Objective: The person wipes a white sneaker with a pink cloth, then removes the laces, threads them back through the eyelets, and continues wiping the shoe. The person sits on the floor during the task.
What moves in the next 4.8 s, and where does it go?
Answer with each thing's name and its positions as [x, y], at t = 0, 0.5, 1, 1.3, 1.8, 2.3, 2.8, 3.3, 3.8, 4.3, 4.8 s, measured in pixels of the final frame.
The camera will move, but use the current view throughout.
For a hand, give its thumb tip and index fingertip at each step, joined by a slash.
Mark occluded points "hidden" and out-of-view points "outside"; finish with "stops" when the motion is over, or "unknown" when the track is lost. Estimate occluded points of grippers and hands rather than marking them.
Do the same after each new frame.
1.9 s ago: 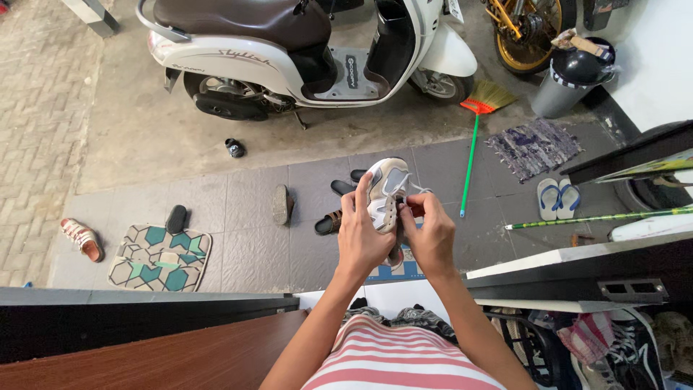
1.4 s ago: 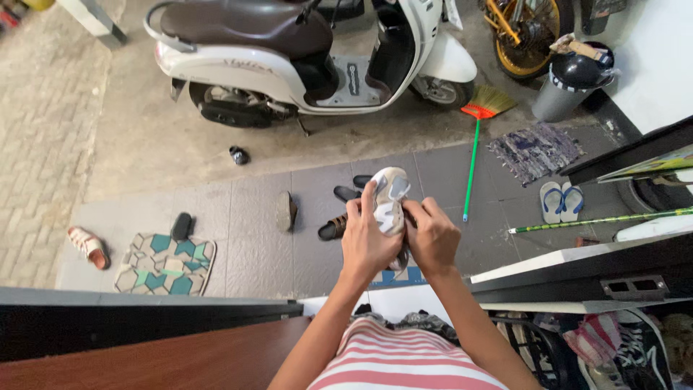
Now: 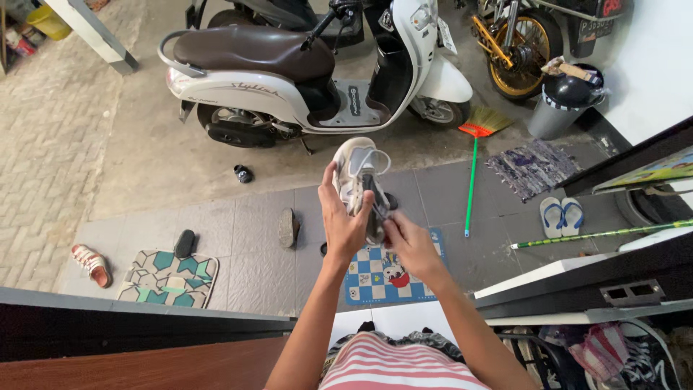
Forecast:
white and beige sneaker: [358, 182] [336, 178] [314, 161] [317, 157] [383, 237] [407, 246] [380, 273] [389, 272] [391, 265] [379, 275] [401, 260]
light grey shoelace: [374, 173] [361, 208] [345, 212] [348, 212] [387, 204] [397, 208] [402, 202] [402, 216] [404, 218] [403, 194] [403, 205]
left hand: [369, 190]/[329, 163] [329, 176]/[306, 164] [292, 156]/[286, 153] [292, 151]/[294, 149] [370, 219]/[361, 221] [400, 211]/[402, 200] [404, 208]/[411, 216] [409, 216]/[414, 229] [402, 218]/[409, 222] [400, 214]/[408, 223] [397, 216]/[394, 190]
right hand: [385, 220]/[385, 224] [381, 240]/[381, 258] [371, 247]/[378, 267] [371, 244]/[380, 264] [396, 195]/[384, 207] [402, 200]/[394, 217] [408, 200]/[404, 189] [403, 202]/[402, 204] [410, 182]/[406, 190] [409, 200]/[401, 184] [403, 205]/[399, 203]

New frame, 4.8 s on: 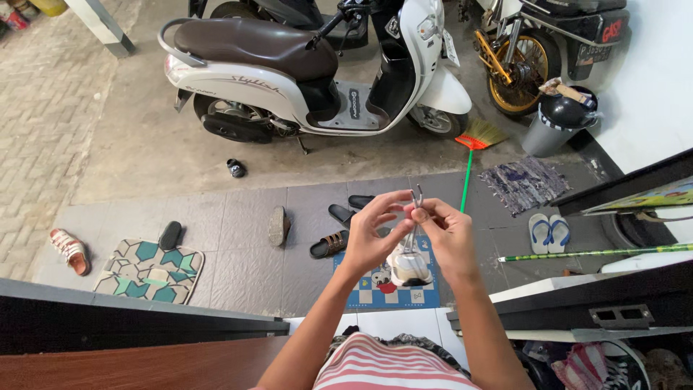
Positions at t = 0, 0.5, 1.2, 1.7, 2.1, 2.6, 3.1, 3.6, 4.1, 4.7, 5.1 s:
white and beige sneaker: [409, 265] [395, 269] [411, 265] [390, 267] [398, 272] [402, 266] [413, 271] [416, 254] [412, 231] [414, 249] [414, 232]
light grey shoelace: [415, 211] [404, 233] [410, 233] [393, 235] [404, 235] [420, 226] [413, 239] [426, 227] [449, 214] [412, 213] [431, 211]
left hand: [410, 222]/[408, 196] [410, 205]/[416, 206] [408, 210]/[415, 209] [394, 201]/[392, 218] [401, 211]/[417, 201] [419, 231]/[426, 231] [418, 230]/[427, 230] [404, 277]/[401, 241] [400, 259]/[387, 226] [427, 267]/[410, 229] [399, 223]/[427, 220]
right hand: [415, 212]/[410, 209] [413, 217]/[405, 209] [413, 217]/[405, 210] [399, 230]/[392, 218] [409, 219]/[405, 216] [429, 207]/[428, 203] [427, 206]/[426, 204] [442, 198]/[443, 199] [501, 182]/[504, 186] [412, 183]/[415, 185] [450, 191]/[451, 191]

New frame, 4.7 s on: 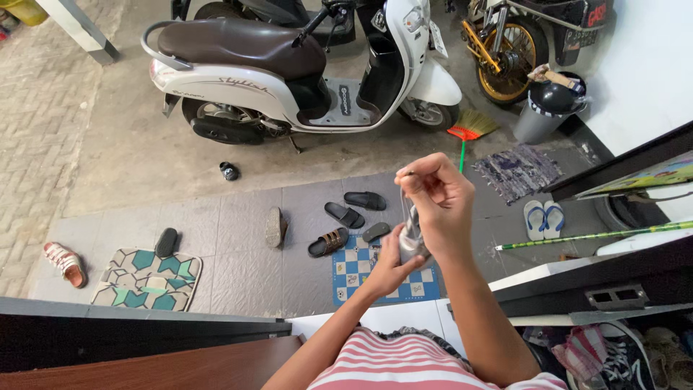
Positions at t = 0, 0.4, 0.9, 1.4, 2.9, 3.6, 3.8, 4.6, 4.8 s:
white and beige sneaker: [410, 241] [410, 223] [371, 189] [379, 177] [440, 155] [468, 168] [475, 170] [443, 185] [440, 189]
light grey shoelace: [405, 206] [423, 204] [455, 205] [449, 172] [489, 172] [521, 190] [525, 194] [489, 213] [474, 210]
left hand: [424, 258]/[405, 221] [394, 216]/[422, 211] [378, 192]/[353, 162] [389, 186]/[362, 146] [431, 171]/[433, 107] [460, 181]/[465, 112] [467, 184]/[474, 106] [436, 192]/[439, 136] [433, 198]/[430, 144]
right hand: [403, 176]/[406, 177] [442, 182]/[443, 183] [572, 215]/[565, 218] [510, 140]/[515, 135] [514, 144]/[515, 139] [553, 162]/[555, 157] [560, 165]/[563, 160] [522, 209]/[546, 189] [471, 217]/[485, 204]

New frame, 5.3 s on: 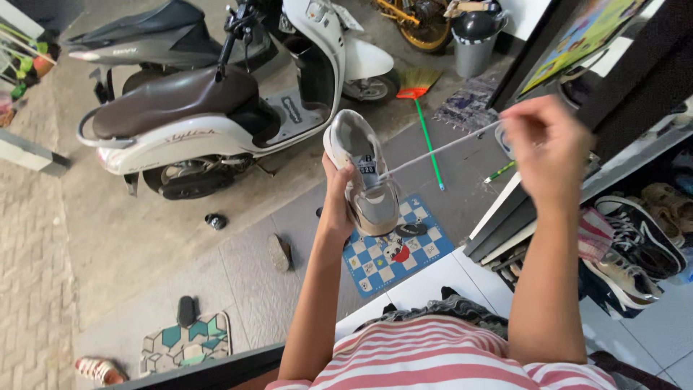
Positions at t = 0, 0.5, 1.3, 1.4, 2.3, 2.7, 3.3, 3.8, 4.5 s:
white and beige sneaker: [364, 173] [351, 175] [349, 179] [356, 184] [381, 199] [361, 163] [402, 151] [361, 164] [415, 204]
light grey shoelace: [433, 152] [367, 189] hidden hidden hidden hidden [444, 252] stops
left hand: [347, 168]/[338, 140] [338, 172]/[319, 149] [353, 197]/[356, 194] [361, 202]/[364, 199] [381, 220]/[363, 205] [357, 188]/[369, 180] [381, 172]/[376, 167] [350, 184]/[366, 170] [409, 205]/[415, 202]
right hand: [505, 114]/[509, 112] [364, 204]/[369, 179] [373, 193]/[368, 181] [375, 191]/[359, 172] [401, 180]/[402, 172] [429, 176]/[427, 162] [416, 180]/[423, 132] [379, 190]/[392, 141] [452, 230]/[466, 193]

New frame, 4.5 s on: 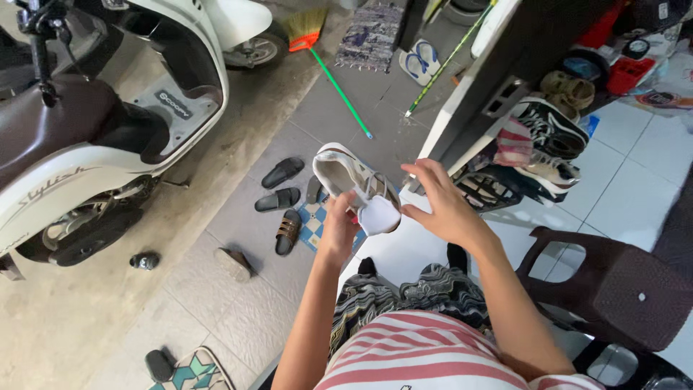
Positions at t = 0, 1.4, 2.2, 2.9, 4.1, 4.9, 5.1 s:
white and beige sneaker: [355, 187] [457, 192] [427, 201] [393, 203] [397, 224] [383, 237] [444, 255]
pink striped cloth: [513, 142] [524, 127] [535, 192] [443, 221] [450, 178] [434, 257] [426, 160]
left hand: [350, 193]/[354, 183] [449, 194]/[456, 191] [437, 227]/[431, 208] [402, 216]/[386, 193] [412, 230]/[391, 207] [399, 227]/[393, 214] [452, 224]/[432, 199]
right hand: [403, 209]/[404, 166] [526, 139]/[522, 133] [562, 216]/[565, 176] [447, 253]/[452, 247] [462, 233]/[475, 212] [453, 295]/[453, 284] [462, 221]/[468, 211]

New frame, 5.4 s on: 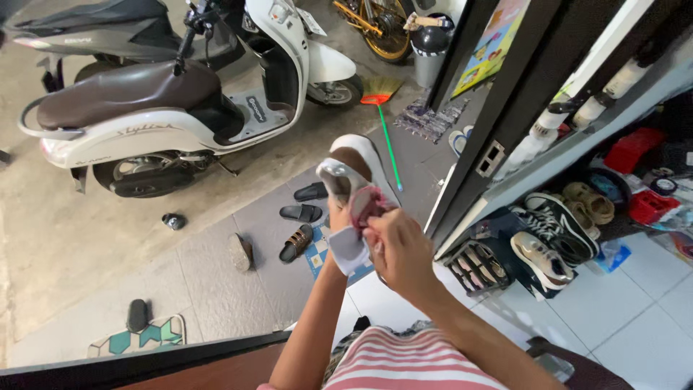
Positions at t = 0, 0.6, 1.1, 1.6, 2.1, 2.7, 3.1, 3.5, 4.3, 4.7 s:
white and beige sneaker: [355, 190] [356, 184] [354, 182] [360, 189] [350, 188] [340, 197] [382, 211] [406, 248] [333, 207] [371, 214]
pink striped cloth: [368, 208] [388, 193] [387, 208] [384, 204] [420, 253] [403, 235] [443, 224] [448, 240] [466, 231] [427, 212]
left hand: [361, 183]/[356, 171] [365, 177]/[364, 165] [366, 176]/[365, 165] [374, 190]/[371, 176] [368, 204]/[359, 191] [341, 204]/[340, 193] [383, 218]/[379, 203] [398, 254]/[408, 210] [334, 209]/[318, 183] [376, 228]/[369, 207]
right hand: [369, 225]/[373, 213] [388, 204]/[396, 202] [387, 212]/[393, 211] [374, 216]/[395, 207] [398, 224]/[408, 219] [400, 217]/[405, 218] [455, 191]/[457, 194] [423, 204]/[433, 206] [474, 185]/[472, 200] [463, 184]/[448, 182]

